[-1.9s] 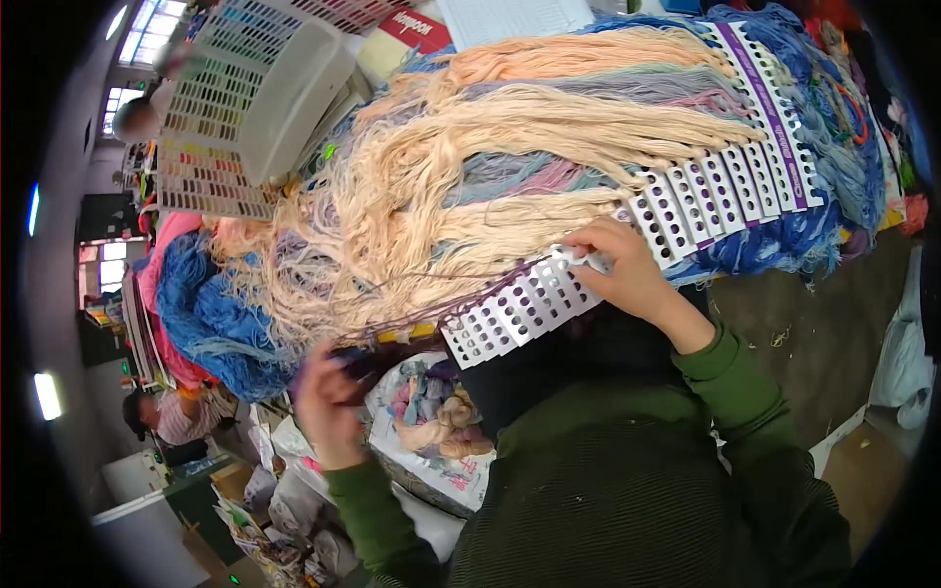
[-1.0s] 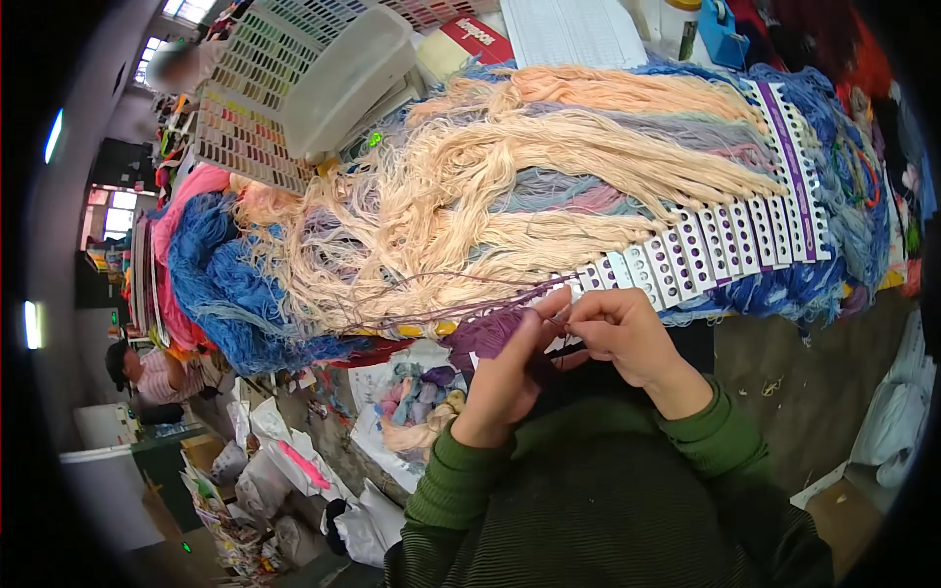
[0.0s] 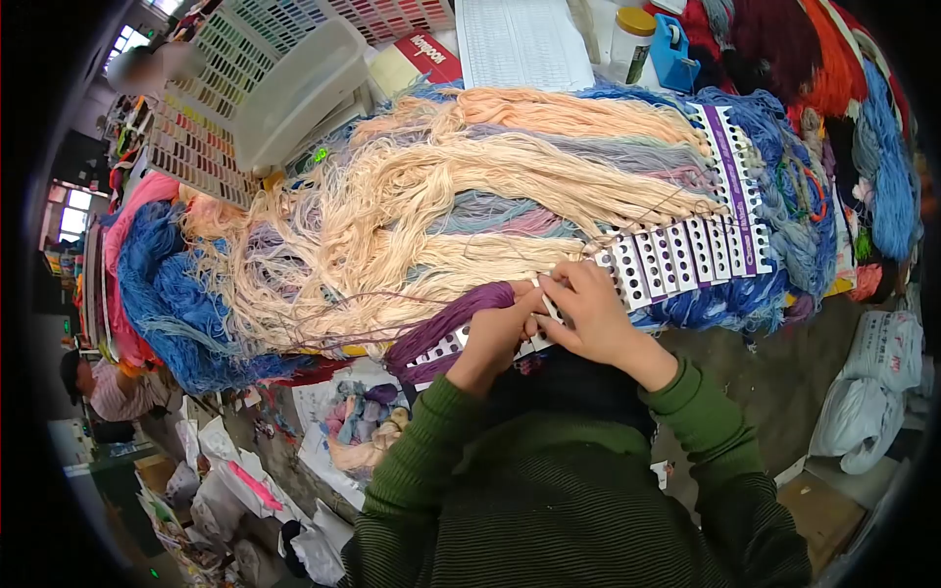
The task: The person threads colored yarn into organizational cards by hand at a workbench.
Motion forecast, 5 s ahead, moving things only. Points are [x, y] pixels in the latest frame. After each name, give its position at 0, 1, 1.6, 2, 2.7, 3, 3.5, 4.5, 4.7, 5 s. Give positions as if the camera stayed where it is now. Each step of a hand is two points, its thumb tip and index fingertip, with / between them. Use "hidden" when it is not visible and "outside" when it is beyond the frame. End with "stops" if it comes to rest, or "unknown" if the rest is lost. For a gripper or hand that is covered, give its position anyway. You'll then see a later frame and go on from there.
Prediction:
purple yarn bundle: [453, 318] [341, 351] [467, 350] [427, 363] [486, 299] [497, 287] [318, 355] [468, 330] [474, 336] [350, 365]
left hand: [537, 292]/[543, 299] [295, 313]/[295, 301] [465, 317]/[519, 310] [373, 315]/[383, 312] [570, 281]/[575, 285] [538, 270]/[547, 263] [239, 304]/[242, 291] [509, 295]/[535, 276] [464, 292]/[499, 280] [293, 326]/[302, 303]
right hand: [551, 307]/[552, 287] [568, 294]/[561, 270] [509, 350]/[498, 350] [685, 258]/[675, 254] [587, 305]/[590, 278] [595, 290]/[593, 277] [598, 286]/[598, 264] [532, 314]/[526, 322] [593, 293]/[584, 289] [884, 201]/[881, 193]

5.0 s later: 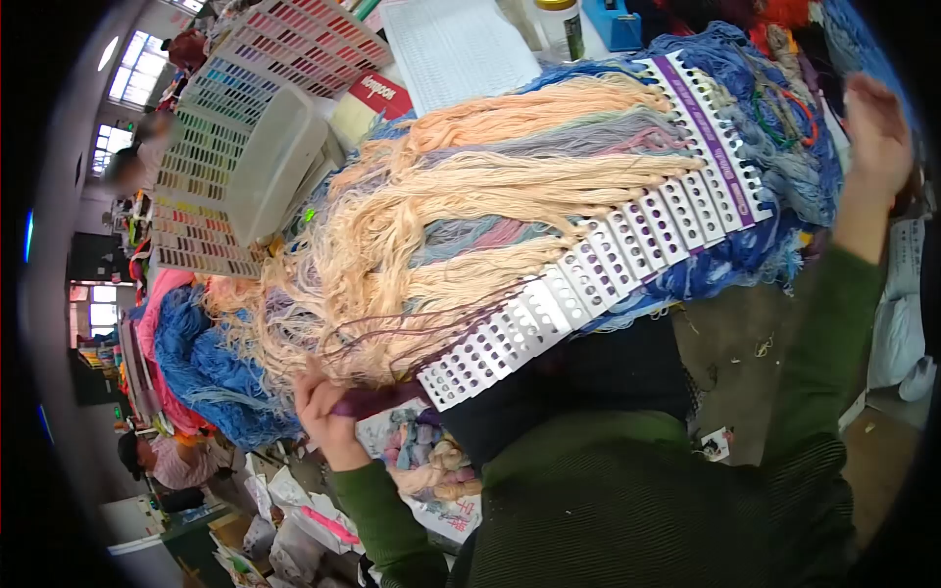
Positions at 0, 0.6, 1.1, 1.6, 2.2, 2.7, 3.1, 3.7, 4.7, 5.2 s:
purple yarn bundle: [368, 400] [486, 305] [486, 292] [484, 285] [357, 398] [452, 363] [440, 362] [425, 387] [503, 304] [385, 376]
left hand: [311, 376]/[314, 354] [567, 263]/[570, 268] [534, 254]/[541, 244] [512, 257]/[524, 254] [255, 380]/[260, 367] [472, 328]/[522, 305] [478, 327]/[522, 301] [404, 341]/[418, 330] [593, 268]/[599, 259] [362, 346]/[380, 330]
right hand: [869, 100]/[863, 91] [589, 283]/[582, 258] [599, 256]/[588, 250] [598, 254]/[589, 246] [594, 258]/[588, 241] [515, 349]/[510, 351] [521, 339]/[515, 340] [792, 122]/[783, 105] [620, 250]/[609, 238] [598, 261]/[600, 249]

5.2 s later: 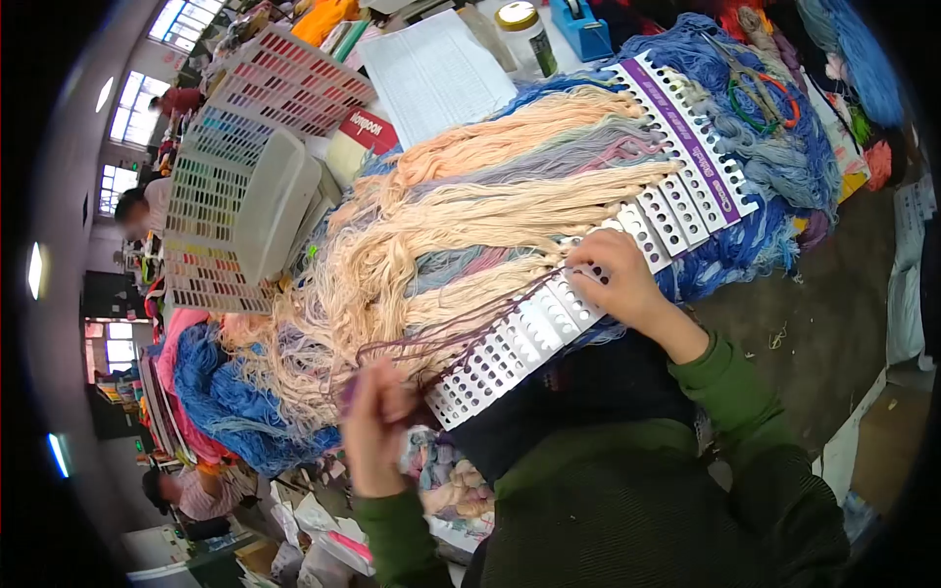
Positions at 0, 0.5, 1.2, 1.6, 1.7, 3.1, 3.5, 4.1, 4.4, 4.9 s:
purple yarn bundle: [385, 400] [464, 363] [461, 326] [502, 308] [505, 305] [478, 340] [483, 340] [426, 329] [508, 292] [509, 284]
left hand: [362, 373]/[378, 357] [463, 331]/[511, 311] [508, 299]/[519, 288] [583, 256]/[588, 260] [576, 258]/[580, 260] [500, 309]/[543, 292] [479, 301]/[516, 275] [465, 305]/[479, 288] [596, 245]/[606, 246] [569, 232]/[580, 225]
right hand: [577, 277]/[578, 265] [519, 340]/[513, 345] [651, 188]/[648, 184] [607, 278]/[597, 250] [608, 274]/[600, 249] [588, 286]/[583, 299] [554, 296]/[542, 297] [766, 103]/[757, 90] [618, 240]/[615, 226] [627, 235]/[618, 225]

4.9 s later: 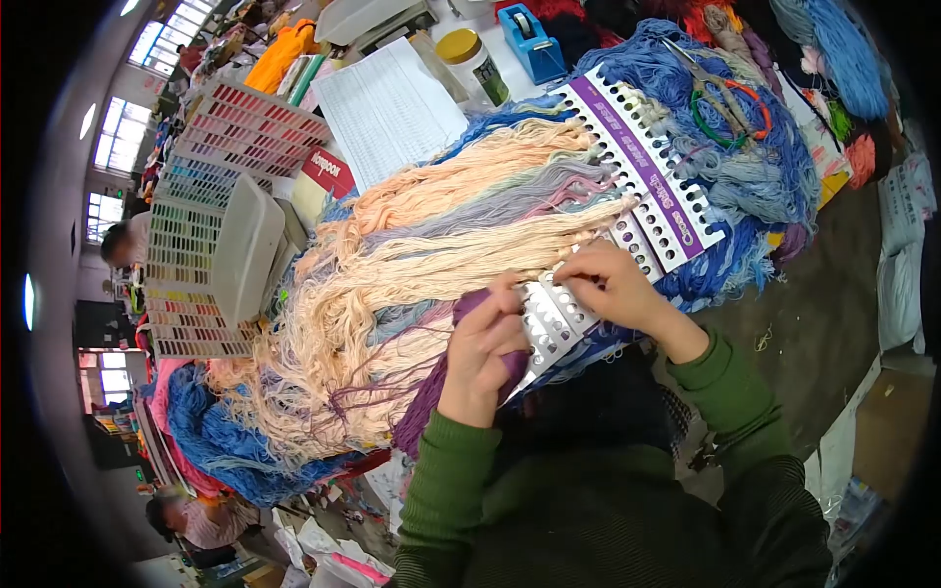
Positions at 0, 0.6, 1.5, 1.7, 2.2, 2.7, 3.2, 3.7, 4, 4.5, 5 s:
purple yarn bundle: [450, 345] [339, 440] [327, 418] [332, 454] [463, 341] [454, 352] [358, 407] [418, 391] [415, 386] [361, 420] [484, 330]
left hand: [509, 288]/[519, 280] [320, 412]/[334, 395] [277, 418]/[274, 405] [259, 399]/[262, 387] [561, 277]/[565, 283] [527, 272]/[539, 264] [264, 389]/[266, 375] [432, 359]/[478, 333] [457, 357]/[480, 336] [294, 403]/[294, 386] [581, 264]/[587, 272]
right hand: [573, 282]/[563, 273] [551, 286]/[551, 267] [793, 130]/[780, 110] [789, 99]/[774, 90] [583, 287]/[577, 266] [593, 270]/[584, 262] [594, 268]/[585, 248] [475, 374]/[473, 375] [491, 366]/[484, 371] [859, 133]/[854, 118] [600, 281]/[596, 258]

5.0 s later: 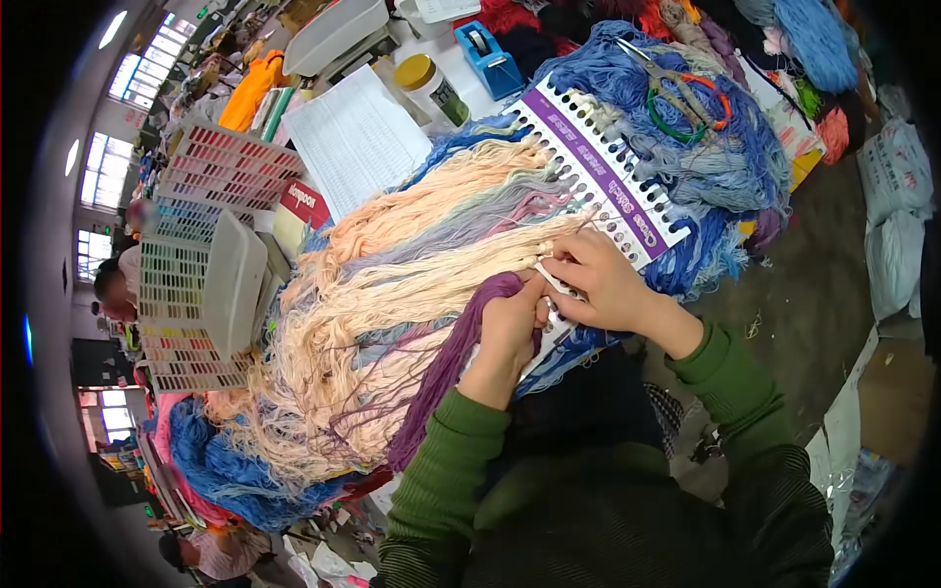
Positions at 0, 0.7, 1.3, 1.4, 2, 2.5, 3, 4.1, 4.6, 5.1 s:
purple yarn bundle: [456, 347] [453, 325] [390, 397] [395, 396] [427, 399] [443, 347] [472, 340] [401, 387] [400, 382] [338, 393]
left hand: [544, 275]/[551, 282] [483, 315]/[480, 313] [400, 359]/[448, 333] [410, 359]/[459, 332] [367, 373]/[374, 371] [524, 296]/[534, 284] [552, 254]/[558, 261] [408, 348]/[469, 323] [430, 353]/[454, 346] [336, 351]/[343, 341]
right hand: [562, 290]/[556, 268] [573, 272]/[563, 253] [476, 363]/[479, 358] [466, 372]/[465, 372] [585, 271]/[570, 274] [579, 245]/[577, 235] [584, 264]/[576, 248] [476, 364]/[473, 363] [511, 336]/[500, 336] [693, 135]/[686, 126]

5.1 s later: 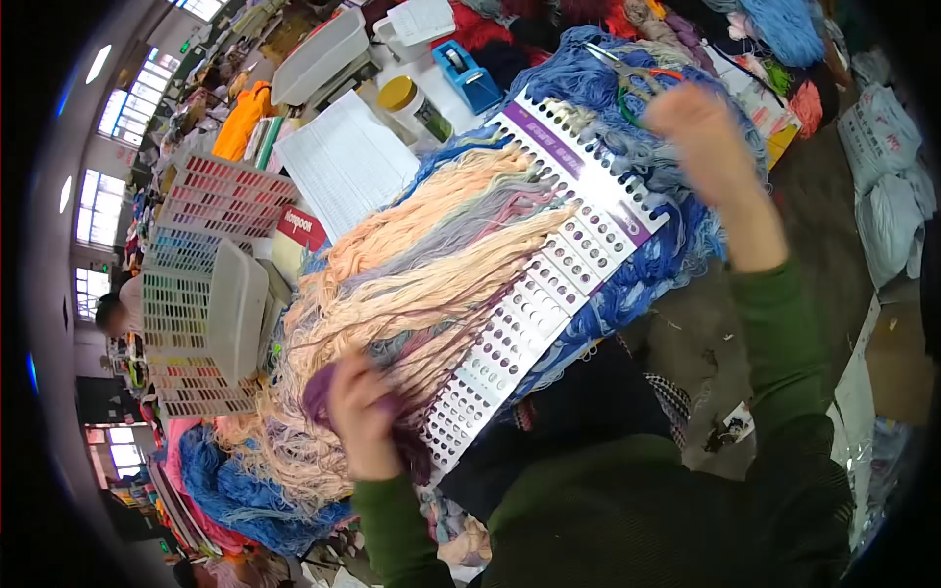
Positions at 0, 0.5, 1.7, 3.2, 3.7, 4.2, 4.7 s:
purple yarn bundle: [346, 400] [492, 314] [425, 342] [396, 385] [402, 375] [403, 383] [390, 345]
left hand: [341, 360]/[348, 349] [573, 230]/[576, 239] [491, 316]/[493, 300] [404, 349]/[451, 326] [450, 337]/[473, 314] [435, 350]/[458, 333] [457, 294]/[472, 280]
right hand: [655, 121]/[649, 114] [586, 244]/[577, 225] [569, 257]/[559, 209] [480, 349]/[479, 348] [491, 334]/[488, 339] [525, 305]/[511, 305] [620, 162]/[622, 161]

